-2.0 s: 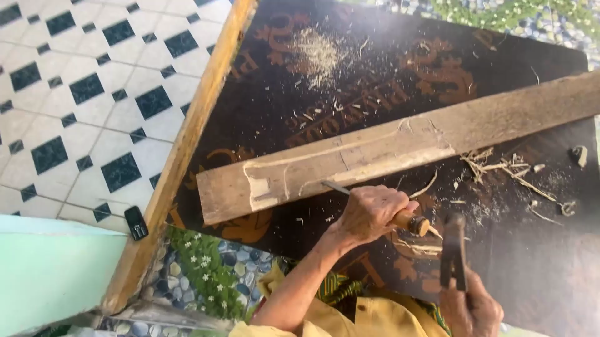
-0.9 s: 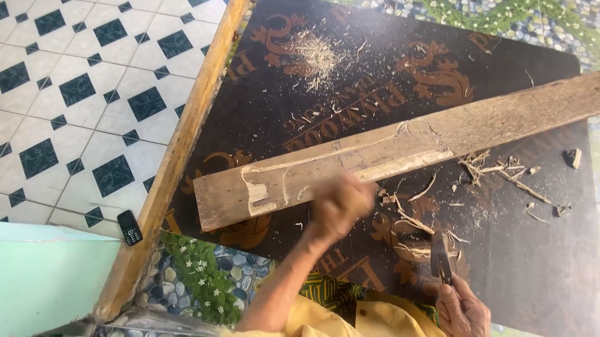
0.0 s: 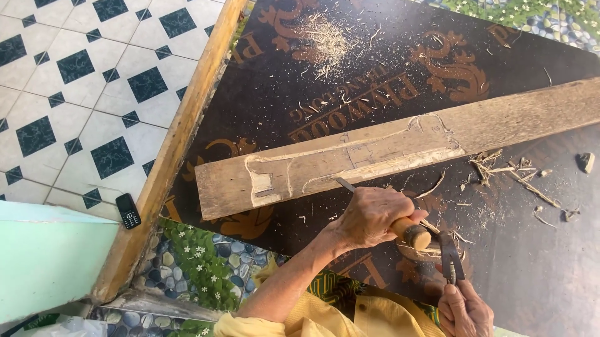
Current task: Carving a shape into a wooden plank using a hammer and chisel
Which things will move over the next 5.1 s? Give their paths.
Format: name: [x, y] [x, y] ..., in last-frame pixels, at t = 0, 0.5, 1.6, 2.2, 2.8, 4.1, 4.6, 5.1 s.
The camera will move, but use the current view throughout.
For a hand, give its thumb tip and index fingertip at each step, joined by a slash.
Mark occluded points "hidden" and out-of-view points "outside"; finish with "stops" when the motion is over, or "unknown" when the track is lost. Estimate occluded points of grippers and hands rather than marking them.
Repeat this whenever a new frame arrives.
chisel with orange wooden handle: [383, 213] [383, 206] [385, 202] [384, 199] [384, 207] [374, 216] [373, 202] [369, 200]
claw hammer with black grip: [454, 279] [452, 275] [458, 267] [448, 255] [479, 263] [458, 268] [553, 301] [450, 248]
left hand: [422, 217]/[401, 220] [423, 211]/[405, 214] [421, 203]/[399, 210] [424, 200]/[404, 205] [421, 216]/[407, 216] [414, 221]/[400, 221] [411, 204]/[399, 208] [406, 201]/[394, 205]
right hand: [448, 285]/[440, 267] [447, 284]/[439, 265] [461, 283]/[461, 262] [458, 276]/[469, 253] [476, 275]/[481, 253] [456, 277]/[461, 259] [541, 280]/[519, 275] [452, 264]/[453, 242]

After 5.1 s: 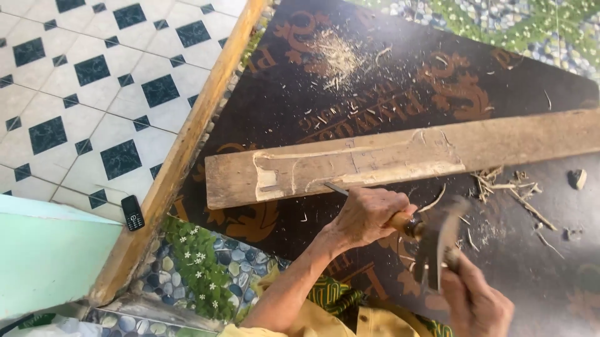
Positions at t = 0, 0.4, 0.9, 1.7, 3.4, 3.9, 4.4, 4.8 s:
chisel with orange wooden handle: [375, 209] [376, 206] [376, 219] [377, 222] [365, 197] [366, 192] [369, 195] [365, 213]
claw hammer with black grip: [453, 260] [449, 259] [434, 260] [442, 261] [486, 256] [529, 296] [447, 246] [474, 267]
left hand: [411, 211]/[399, 215] [411, 212]/[397, 217] [415, 222]/[395, 228] [414, 228]/[394, 235] [401, 198]/[384, 202] [401, 195]/[384, 198] [402, 200]/[393, 199] [401, 228]/[382, 231]
right hand: [455, 276]/[455, 255] [446, 275]/[450, 253] [430, 267]/[435, 250] [439, 275]/[444, 250] [473, 270]/[477, 266] [483, 276]/[479, 250] [444, 260]/[448, 242] [465, 271]/[475, 256]

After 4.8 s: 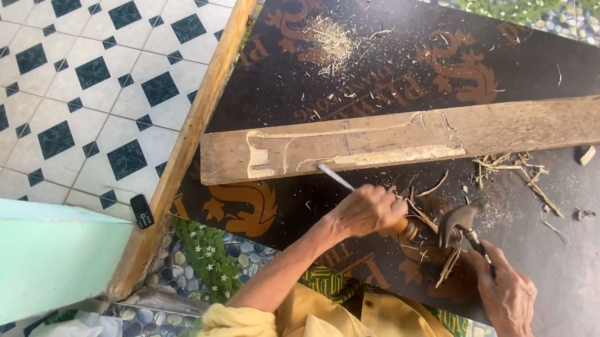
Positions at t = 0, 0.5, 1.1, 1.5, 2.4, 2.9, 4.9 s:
chisel with orange wooden handle: [367, 200] [248, 141] [225, 179] [248, 215] [394, 247] [390, 242] [389, 214]
claw hammer with black grip: [482, 251] [478, 258] [509, 222] [504, 192] [493, 187] [494, 187] outside
left hand: [404, 214]/[385, 218] [274, 138]/[270, 129] [255, 172]/[247, 158] [273, 203]/[269, 188] [440, 264]/[429, 254] [437, 250]/[417, 249] [428, 215]/[408, 219]
right hand: [472, 255]/[482, 240] [465, 254]/[470, 238] [496, 203]/[499, 192] [493, 180]/[500, 169] [489, 175]/[495, 173] [490, 176]/[494, 173] outside/[584, 304]

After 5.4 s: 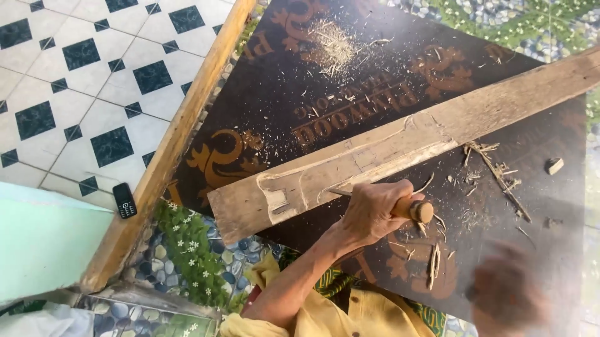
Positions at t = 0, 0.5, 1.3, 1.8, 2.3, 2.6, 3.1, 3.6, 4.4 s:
chisel with orange wooden handle: [382, 202] [381, 202] [392, 239] [391, 224] [381, 198] [381, 197] [379, 194] [387, 194] [381, 210]
claw hammer with black grip: [511, 286] [459, 254] [468, 286] [468, 286] [490, 281] [595, 316] [452, 239] [467, 249] [465, 257]
left hand: [421, 205]/[404, 208] [418, 207]/[406, 207] [436, 262]/[417, 251] [431, 239]/[416, 232] [424, 199]/[408, 203] [425, 197]/[404, 202] [425, 194]/[405, 197] [425, 194]/[412, 198] [417, 253]/[411, 213]
right hand: [521, 286]/[519, 267] [454, 264]/[456, 243] [464, 290]/[464, 277] [464, 291]/[463, 279] [490, 284]/[475, 267] [589, 303]/[591, 281] [480, 265]/[472, 267] [463, 259]/[462, 240] [457, 258]/[466, 245]

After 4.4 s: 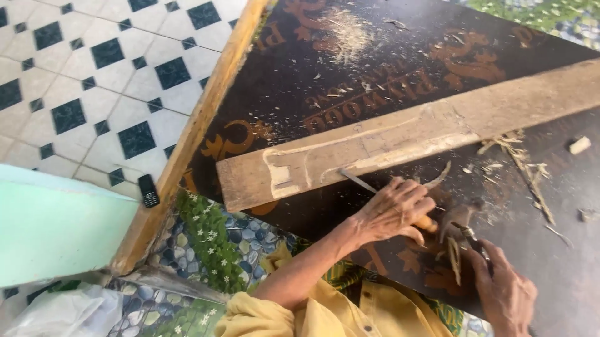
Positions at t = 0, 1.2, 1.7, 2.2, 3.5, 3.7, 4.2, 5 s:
chisel with orange wooden handle: [392, 201] [374, 194] stops
small black keypad phone: [148, 190] [167, 182] [167, 178] [168, 175] [179, 143] [180, 147] [182, 155] [167, 184]
left hand: [428, 245]/[423, 204] [183, 189]/[173, 187] unknown
right hand: [472, 252]/[484, 239] [323, 117]/[328, 69] [304, 113]/[317, 63] [311, 118]/[311, 70] [310, 118]/[314, 69] [311, 116]/[313, 70] [311, 117]/[317, 72] [314, 117]/[319, 71]

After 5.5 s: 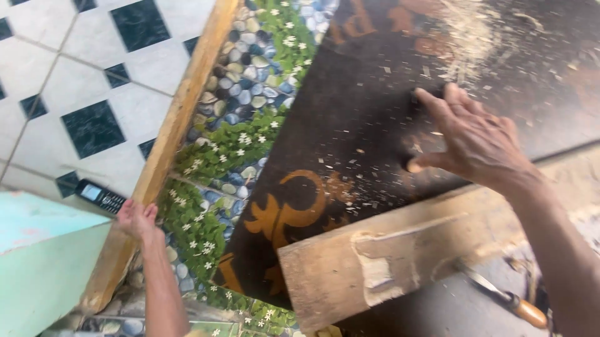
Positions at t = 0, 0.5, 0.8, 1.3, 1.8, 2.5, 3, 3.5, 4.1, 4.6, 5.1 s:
chisel with orange wooden handle: [506, 299] [506, 299] [506, 299] [520, 312] outside outside outside outside outside outside outside
claw hammer with black grip: hidden [550, 327] [550, 327] [550, 327] [550, 327] [552, 318] [556, 321] [559, 324] [546, 314] outside outside
left hand: [141, 207]/[133, 202] [251, 264]/[248, 242] [268, 296]/[252, 274] [326, 288]/[329, 277] outside outside outside outside outside outside outside
right hand: [408, 169]/[420, 90] [407, 172]/[433, 99] outside/[559, 298] outside/[559, 312] outside outside outside outside outside outside outside

